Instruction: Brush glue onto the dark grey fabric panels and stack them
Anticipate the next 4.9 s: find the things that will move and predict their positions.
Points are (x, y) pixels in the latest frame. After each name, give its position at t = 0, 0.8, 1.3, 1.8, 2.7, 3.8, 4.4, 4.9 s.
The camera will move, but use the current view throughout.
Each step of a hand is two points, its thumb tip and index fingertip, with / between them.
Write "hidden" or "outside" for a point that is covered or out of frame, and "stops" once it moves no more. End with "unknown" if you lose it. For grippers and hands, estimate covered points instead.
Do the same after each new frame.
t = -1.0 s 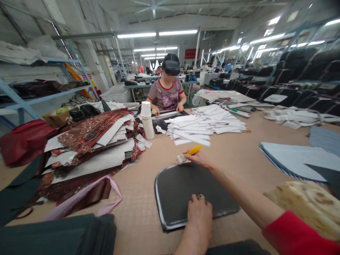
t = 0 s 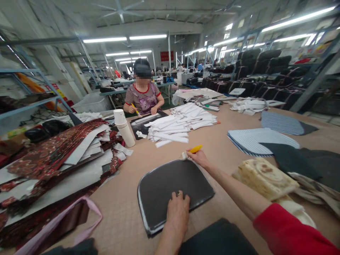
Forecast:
yellow-handled glue brush: (192, 151) (230, 186) (260, 198) (275, 201) hidden hidden hidden outside
dark grey fabric panel: (174, 193) (174, 193) (174, 193) (166, 177) hidden hidden outside outside
left hand: (182, 205)/(187, 200) (182, 206)/(187, 200) (181, 210)/(187, 198) (163, 184)/(168, 182) unknown
right hand: (189, 153)/(188, 152) (222, 184)/(218, 184) (246, 194)/(241, 189) (256, 197)/(247, 188) unknown

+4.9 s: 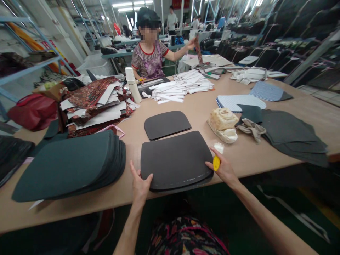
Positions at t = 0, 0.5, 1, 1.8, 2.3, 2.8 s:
yellow-handled glue brush: (217, 158) (214, 159) (215, 159) (214, 159) (211, 160) (208, 165)
left hand: (154, 172)/(131, 161) (154, 172)/(132, 160) (153, 171)/(134, 159) (153, 169)/(134, 158) (152, 173)/(135, 160) (151, 173)/(139, 158)
right hand: (207, 161)/(210, 148) (205, 163)/(207, 149) (206, 163)/(208, 149) (209, 164)/(207, 149) (209, 166)/(204, 155) (199, 169)/(200, 161)

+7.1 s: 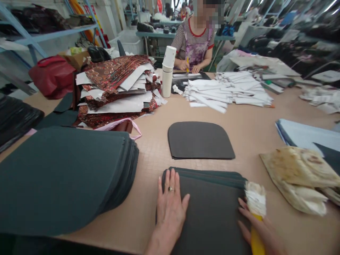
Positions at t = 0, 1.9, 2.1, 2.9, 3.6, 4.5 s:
yellow-handled glue brush: (257, 221) (164, 210) (100, 186) (244, 237) (288, 223) (256, 152)
dark green fabric panel: (54, 178) (46, 181) (45, 180) (99, 186) (196, 196) (205, 183)
left hand: (186, 192)/(178, 174) (48, 228)/(64, 221) (63, 224)/(79, 205) (103, 232)/(118, 203) (166, 225)/(161, 225) (206, 164)/(207, 157)
right hand: (241, 219)/(239, 209) (138, 219)/(146, 193) (69, 206)/(91, 169) outside/(213, 213) (273, 226)/(267, 208) (246, 149)/(229, 144)

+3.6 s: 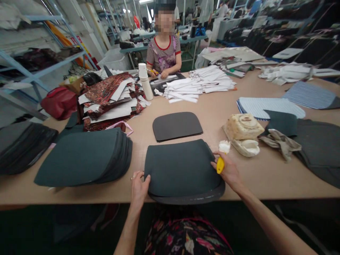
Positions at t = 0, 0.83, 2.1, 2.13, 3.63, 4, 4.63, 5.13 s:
yellow-handled glue brush: (222, 159) (190, 120) (155, 122) (156, 120) (199, 104) (203, 112) (211, 119) (162, 131)
dark green fabric panel: (182, 169) (189, 160) stops
left hand: (149, 175)/(147, 177) (175, 138)/(177, 134) (173, 135)/(176, 134) (173, 135)/(176, 134) (168, 134)/(175, 132) (168, 133)/(175, 132) (163, 129)/(168, 126) (154, 133)/(160, 127)
right hand: (213, 163)/(213, 155) (182, 119)/(181, 120) (151, 124)/(152, 125) (151, 122)/(152, 124) (194, 104)/(195, 106) (199, 110)/(199, 112) (202, 119)/(203, 120) (158, 132)/(159, 133)

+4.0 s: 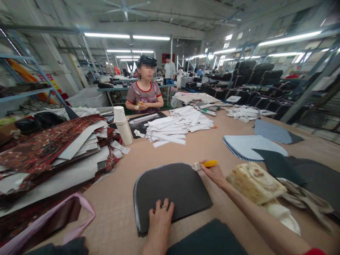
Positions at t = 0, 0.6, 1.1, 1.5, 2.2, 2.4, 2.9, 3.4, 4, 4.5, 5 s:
yellow-handled glue brush: (205, 165) (235, 193) (155, 221) (171, 215) (207, 160) (190, 156) (184, 156) (218, 154) (310, 226) outside outside
dark grey fabric panel: (171, 195) (171, 195) (171, 195) (171, 195) (171, 195) (171, 195) (171, 195) (169, 191) (214, 202) outside outside
left hand: (164, 215)/(174, 204) (155, 210)/(163, 198) (139, 217)/(148, 199) (137, 220)/(149, 199) (176, 223)/(179, 205) (174, 217)/(178, 206) (174, 217)/(178, 206) (164, 210)/(171, 205) unknown
right hand: (200, 164)/(199, 165) (222, 192)/(219, 189) (149, 226)/(150, 229) (162, 220)/(163, 222) (198, 160)/(198, 160) (183, 156)/(183, 157) (181, 157)/(180, 156) (209, 153)/(203, 148) (268, 218)/(256, 201) outside outside

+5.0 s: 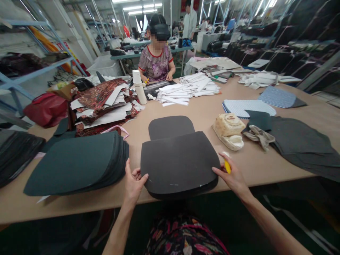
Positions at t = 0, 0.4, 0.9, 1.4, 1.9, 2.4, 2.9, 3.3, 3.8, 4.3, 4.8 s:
yellow-handled glue brush: (227, 164) (224, 166) (220, 168) (219, 168) (218, 167) (221, 165) (223, 164) (223, 164) (220, 164) (216, 164) (215, 164)
left hand: (148, 173)/(130, 160) (149, 174)/(131, 161) (150, 175)/(133, 161) (150, 176)/(133, 161) (148, 175)/(141, 159) (178, 191)/(183, 182) (177, 189)/(183, 181) (177, 189)/(183, 181) (177, 189)/(183, 181) (178, 189)/(183, 180) (185, 182)/(188, 179)
right hand: (213, 167)/(218, 154) (211, 169)/(216, 155) (209, 171)/(213, 157) (210, 172)/(212, 157) (210, 172)/(211, 157) (210, 168)/(214, 156) (213, 168)/(215, 156) (215, 169)/(214, 156) (215, 171)/(212, 156) (216, 173)/(208, 157) (216, 174)/(208, 157)

